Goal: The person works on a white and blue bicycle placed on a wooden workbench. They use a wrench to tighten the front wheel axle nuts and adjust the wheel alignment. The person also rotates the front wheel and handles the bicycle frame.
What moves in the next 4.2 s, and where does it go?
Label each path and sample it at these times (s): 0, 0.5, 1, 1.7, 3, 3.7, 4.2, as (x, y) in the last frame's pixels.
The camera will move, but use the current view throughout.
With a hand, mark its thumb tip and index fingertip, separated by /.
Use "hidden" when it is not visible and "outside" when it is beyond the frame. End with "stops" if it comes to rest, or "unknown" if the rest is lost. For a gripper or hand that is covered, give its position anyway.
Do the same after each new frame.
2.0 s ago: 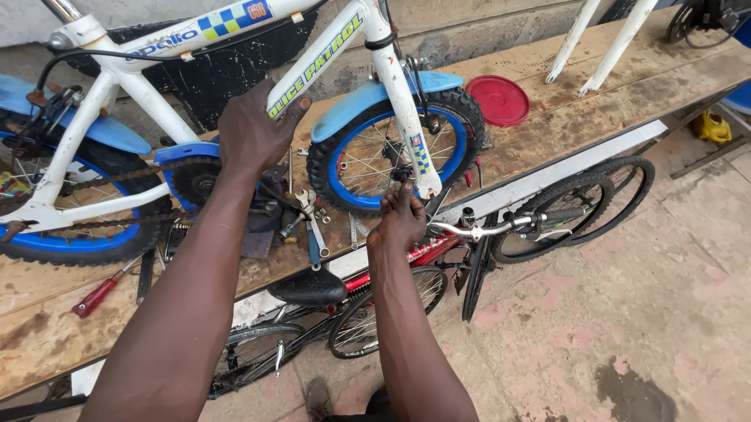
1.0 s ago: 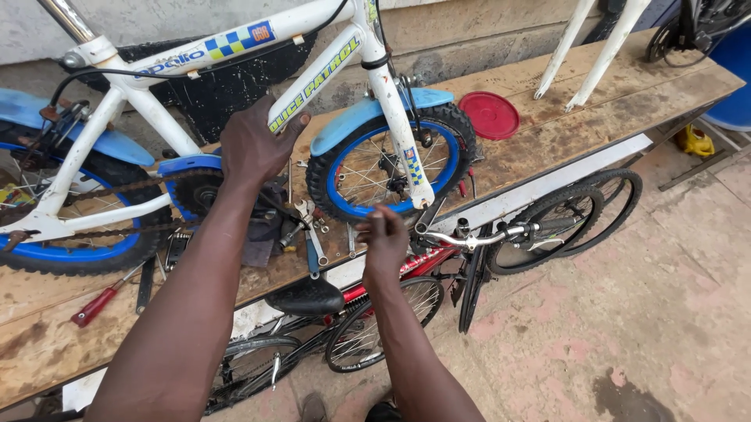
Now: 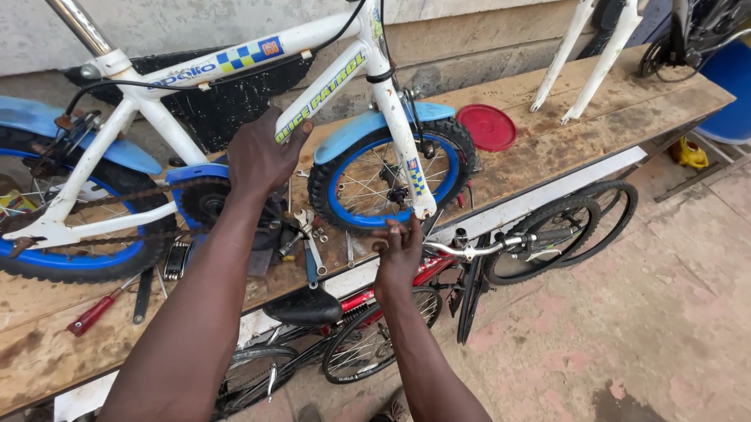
left hand: (307, 118)/(286, 131) (311, 120)/(287, 134) (310, 123)/(288, 136) (311, 122)/(288, 137) (313, 119)/(287, 128) (399, 216)/(416, 220) (415, 202)/(411, 211)
right hand: (395, 229)/(411, 214) (371, 234)/(374, 219) (384, 234)/(411, 213) (392, 213)/(401, 197) (389, 235)/(383, 228) (435, 200)/(436, 197) (453, 271)/(445, 277)

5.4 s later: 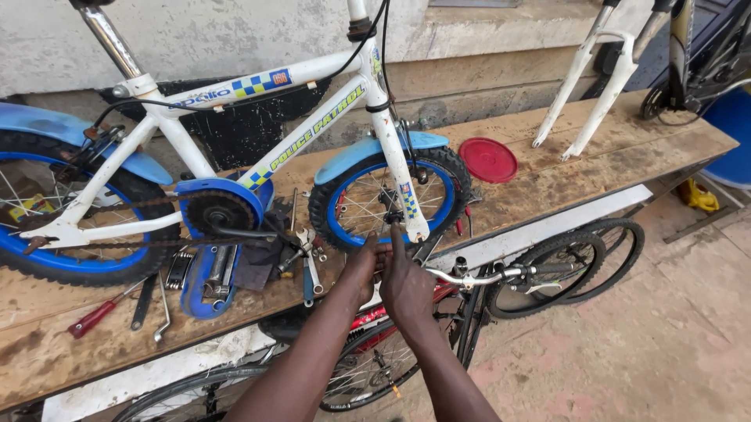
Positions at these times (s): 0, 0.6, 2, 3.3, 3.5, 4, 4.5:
left hand: (374, 232)/(397, 247) (397, 220)/(399, 234) (382, 205)/(405, 230) (376, 201)/(396, 221) (376, 207)/(393, 230) (381, 203)/(404, 230) (361, 194)/(374, 212)
right hand: (388, 261)/(396, 227) (392, 292)/(398, 283) (399, 316)/(398, 313) (397, 329)/(395, 323) stops

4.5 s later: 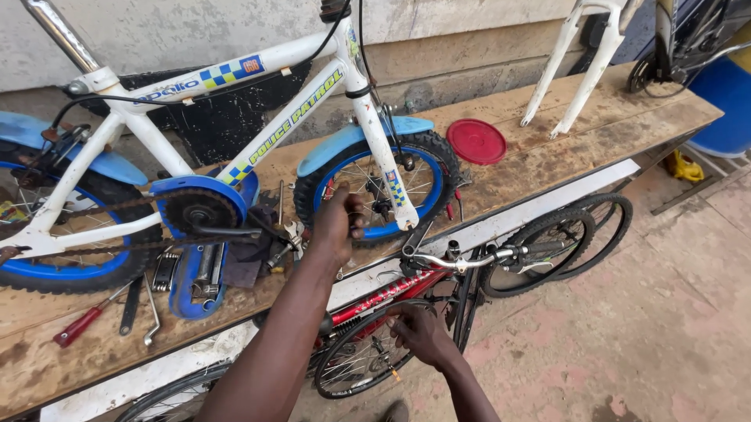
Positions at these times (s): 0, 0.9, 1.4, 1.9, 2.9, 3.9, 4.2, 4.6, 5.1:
white and blue child's bicycle: (252, 158) (252, 158) (252, 158) (252, 158) (252, 158) (272, 157) (277, 153) (266, 159) (257, 154)
small front wheel with blue rim: (375, 184) (375, 184) (375, 184) (375, 184) (393, 176) (422, 179) (416, 181) (449, 181) (459, 173)
left hand: (345, 185)/(359, 202) (384, 213)/(392, 215) (394, 212)/(394, 220) (385, 212)/(392, 217) (380, 208)/(387, 225) (409, 150)/(407, 165) (408, 151)/(413, 163) (397, 151)/(400, 168) (382, 144)/(393, 157)
right hand: (388, 320)/(386, 317) (394, 326)/(393, 323) (391, 326)/(390, 324) (412, 272)/(404, 273) (415, 113)/(399, 118) (465, 198)/(438, 174) (438, 196)/(433, 184) (456, 181)/(458, 179) (453, 165)/(450, 157)

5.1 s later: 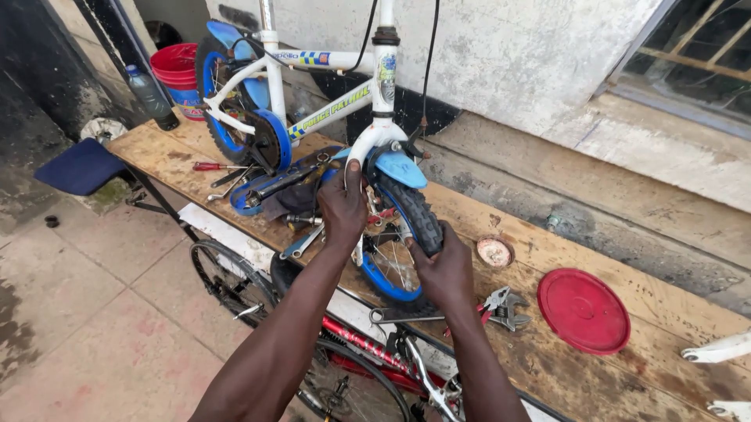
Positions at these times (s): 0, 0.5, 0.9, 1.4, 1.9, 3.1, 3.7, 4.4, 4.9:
white and blue child's bicycle: (305, 125) (310, 124) (306, 120) (310, 122) (319, 118) (315, 119) (319, 122) stops
small front wheel with blue rim: (387, 240) (393, 239) (392, 239) (401, 237) (400, 236) (396, 235) (394, 235) (388, 250) (399, 268)
left hand: (349, 165)/(367, 190) (354, 165)/(361, 195) (352, 160)/(363, 189) (359, 156)/(372, 179) (357, 154)/(370, 189) (363, 173)/(368, 192) (352, 190)/(362, 211) (363, 182)/(365, 206) (368, 179)/(369, 183)
right hand: (407, 239)/(422, 236) (403, 271)/(413, 261) (407, 260)/(419, 242) (400, 270)/(426, 241) (399, 279)/(411, 267) (392, 271)/(398, 263) (377, 275)/(397, 252) (376, 307)/(380, 302) (396, 293)/(396, 293)

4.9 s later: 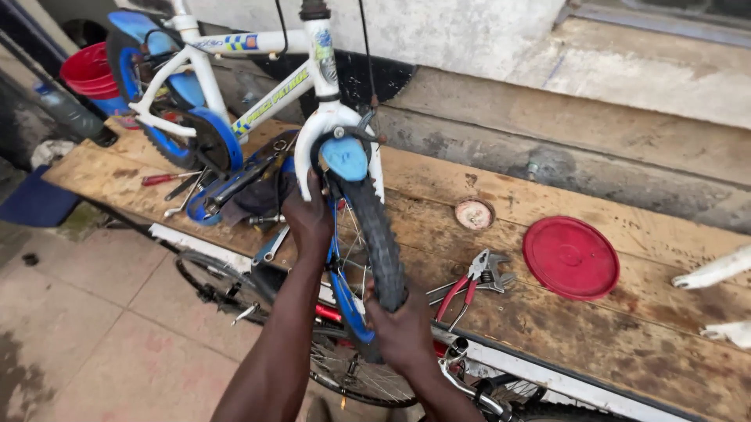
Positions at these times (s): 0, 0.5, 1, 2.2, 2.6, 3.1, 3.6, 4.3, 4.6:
small front wheel with blue rim: (366, 263) (348, 253) (364, 254) (356, 251) (350, 250) (354, 244) (361, 247) (369, 247) (369, 247)
left hand: (312, 174)/(318, 175) (295, 172)/(308, 204) (304, 171)/(315, 198) (302, 173)/(322, 200) (301, 173)/(318, 203) (302, 177)/(315, 206) (294, 206)/(306, 221) (291, 285)/(297, 280) (274, 231)/(283, 239)
right hand: (366, 293)/(366, 292) (354, 306)/(354, 295) (365, 306)/(368, 300) (359, 306)/(364, 302) (357, 308)/(364, 306) (358, 294)/(366, 293) (363, 299)/(366, 290) (418, 341)/(428, 325) (341, 384)/(337, 371)

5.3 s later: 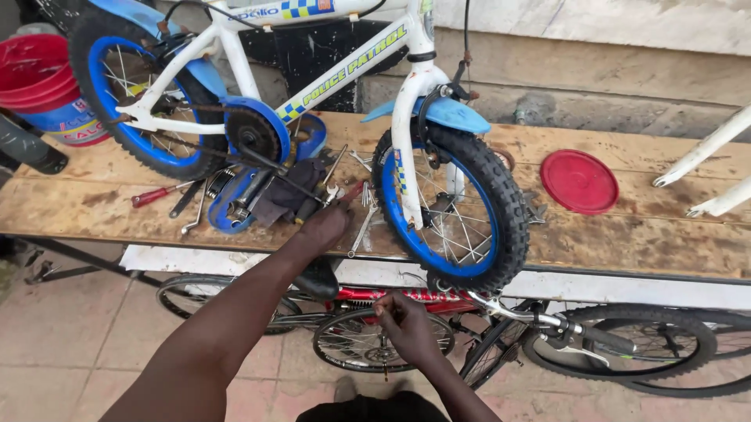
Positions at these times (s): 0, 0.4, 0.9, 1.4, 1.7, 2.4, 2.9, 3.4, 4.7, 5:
small metal axle nut: hidden hidden hidden (334, 220) (338, 219) (402, 230) (396, 225) hidden (372, 236) (393, 224)
small metal washer: hidden hidden hidden (339, 218) (338, 227) (402, 223) (401, 224) hidden hidden hidden
left hand: (344, 223)/(351, 216) (336, 225)/(347, 207) (343, 200)/(350, 199) (343, 219)/(345, 217) (336, 215)/(340, 220) (402, 225)/(405, 220) (400, 221)/(405, 222) (405, 224)/(404, 233) (361, 215)/(397, 225) (385, 225)/(393, 232)
right hand: (375, 307)/(376, 315) (386, 299)/(384, 307) (363, 258)/(357, 256) (334, 225)/(338, 219) (340, 220)/(339, 220) (400, 233)/(404, 228) (396, 225)/(405, 224) (409, 225)/(418, 229) (369, 242)/(374, 241) (392, 229)/(396, 225)

